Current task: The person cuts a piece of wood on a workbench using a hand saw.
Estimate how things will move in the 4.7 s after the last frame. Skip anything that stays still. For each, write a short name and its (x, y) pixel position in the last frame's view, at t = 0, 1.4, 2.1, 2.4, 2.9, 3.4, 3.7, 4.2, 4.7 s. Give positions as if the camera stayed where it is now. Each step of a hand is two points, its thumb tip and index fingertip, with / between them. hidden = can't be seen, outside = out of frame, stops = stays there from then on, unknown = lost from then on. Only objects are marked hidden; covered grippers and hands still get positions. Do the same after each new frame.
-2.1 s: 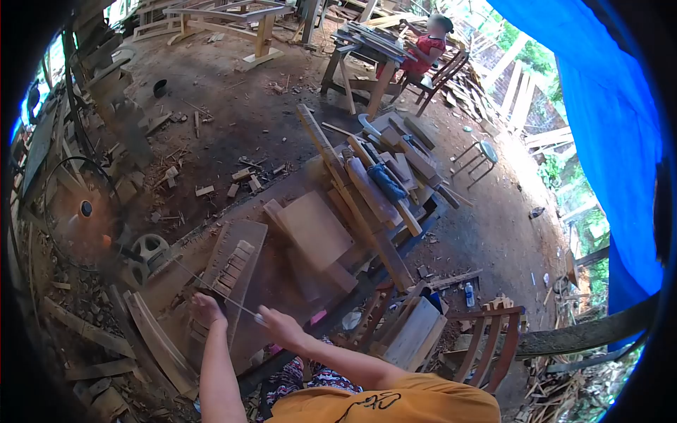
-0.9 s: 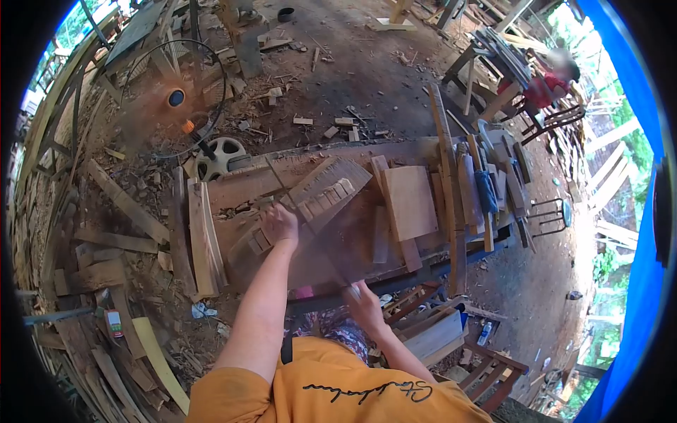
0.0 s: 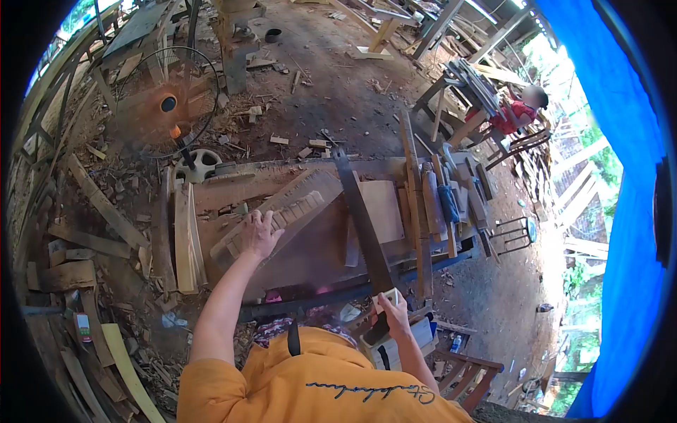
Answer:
hand saw with pale handle: (368, 238) (354, 206) (328, 216) (317, 201) (325, 215) (329, 220) (324, 209) (327, 212) (331, 215)
left hand: (282, 232)/(271, 213) (321, 210)/(319, 215) (295, 191)/(288, 196) (293, 194)/(286, 198) (288, 195)/(285, 199) (286, 195)/(279, 199) stops
right hand: (379, 294)/(381, 297) (379, 246)/(380, 248) (350, 260)/(358, 259) (335, 239)/(343, 237) (339, 242)/(347, 241) (340, 248)/(348, 248) (336, 236)/(344, 235) (337, 238)/(344, 237) (342, 241)/(348, 240)

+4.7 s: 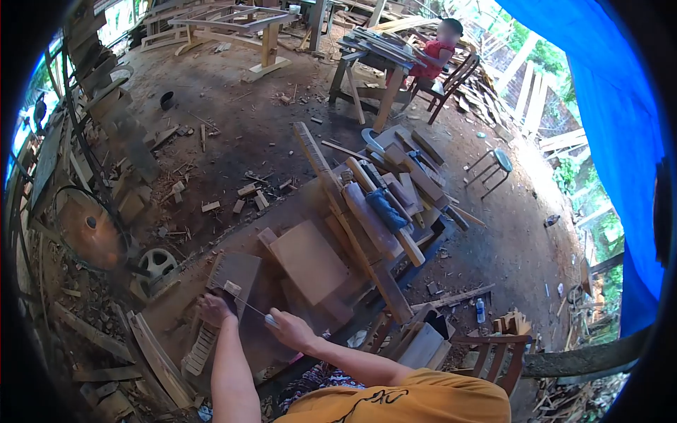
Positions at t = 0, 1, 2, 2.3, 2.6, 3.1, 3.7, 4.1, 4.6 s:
hand saw with pale handle: (249, 306) (263, 314) (255, 310) (251, 304) (242, 300) (247, 304) (241, 301) (245, 304) (239, 299)
right hand: (272, 326)/(279, 322) (290, 337)/(297, 332) (281, 334)/(289, 329) (291, 340)/(299, 335) (278, 331)/(287, 327) (289, 338)/(297, 333) (272, 328)/(281, 324) (283, 336)/(291, 330) (273, 329)/(282, 326)

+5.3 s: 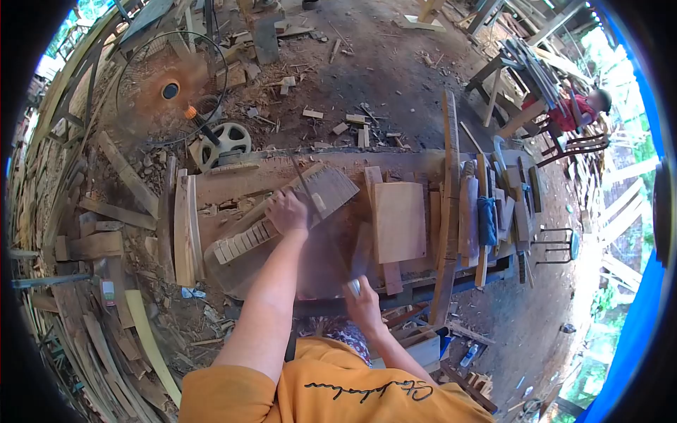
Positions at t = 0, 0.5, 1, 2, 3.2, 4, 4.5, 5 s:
hand saw with pale handle: (328, 231) (328, 233) (329, 238) (323, 231) (340, 244) (312, 221) (308, 215) (320, 240)
right hand: (343, 283)/(352, 282) (345, 289)/(354, 289) (344, 284)/(353, 284) (336, 269)/(345, 269) (363, 318)/(371, 312) (328, 268)/(340, 267) (321, 259)/(332, 258) (335, 299)/(343, 299)

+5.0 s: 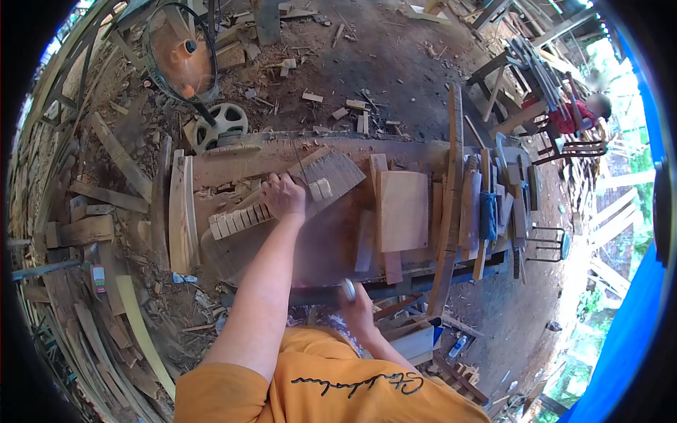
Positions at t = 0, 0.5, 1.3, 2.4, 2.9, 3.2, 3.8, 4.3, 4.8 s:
hand saw with pale handle: (325, 227) (325, 234) (315, 213) (344, 245) (321, 229) (324, 243) (330, 255) (329, 250) (313, 224)
left hand: (288, 180)/(285, 180) (288, 180)/(286, 180) (289, 179)/(283, 180) (290, 188)/(285, 186) (288, 211)/(281, 201) (288, 211)/(277, 201) (285, 215)/(274, 203) (286, 217)/(276, 207) (281, 221)/(273, 205)
right hand: (339, 288)/(347, 288) (340, 294)/(346, 293) (323, 265)/(333, 264) (355, 297)/(365, 295) (342, 285)/(354, 285) (344, 290)/(356, 290) (347, 295)/(354, 291) (347, 296)/(355, 294) (328, 260)/(335, 255)

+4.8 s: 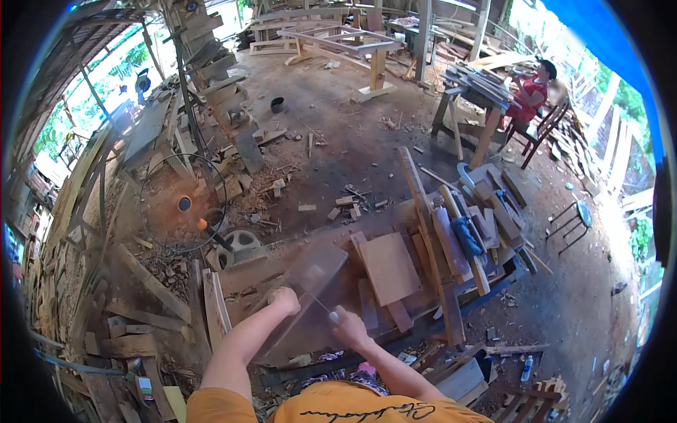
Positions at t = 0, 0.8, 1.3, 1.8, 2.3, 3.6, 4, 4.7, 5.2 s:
hand saw with pale handle: (313, 297) (314, 298) (330, 313) (325, 309) (321, 304) (308, 303) (306, 300) (290, 284) (331, 274)
left hand: (292, 303)/(284, 293) (281, 282)/(272, 277) (280, 283)/(277, 285) (277, 284)/(277, 287) (281, 283)/(280, 286) (279, 289)/(276, 293) (279, 287)/(277, 289) (276, 288)/(276, 290) (296, 307)/(278, 294)
right hand: (333, 321)/(338, 316) (332, 320)/(339, 316) (357, 343)/(363, 340) (351, 339)/(355, 333) (344, 331)/(348, 325) (344, 346)/(355, 345) (337, 345)/(350, 346) (311, 315)/(323, 314) (359, 327)/(365, 330)

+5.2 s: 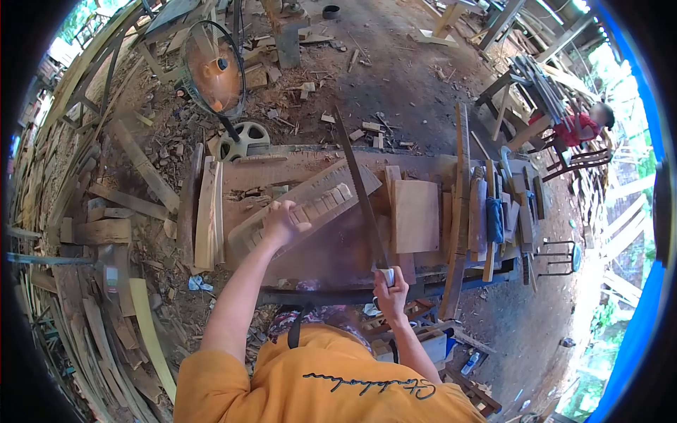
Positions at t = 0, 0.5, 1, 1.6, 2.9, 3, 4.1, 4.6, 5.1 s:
hand saw with pale handle: (365, 203) (359, 217) (348, 227) (330, 223) (333, 230) (330, 222) (322, 204) (320, 203) (327, 215)
left hand: (310, 227)/(292, 206) (305, 226)/(296, 205) (309, 223)/(300, 206) (301, 194)/(297, 199) (295, 200)/(292, 200) (300, 197)/(295, 199) stops
right hand: (377, 272)/(380, 277) (376, 293)/(381, 293) (366, 291)/(374, 291) (355, 279)/(366, 281) (359, 285)/(368, 284) (353, 273)/(362, 272) (345, 255)/(352, 251) (348, 258)/(354, 253) (358, 273)/(361, 268)

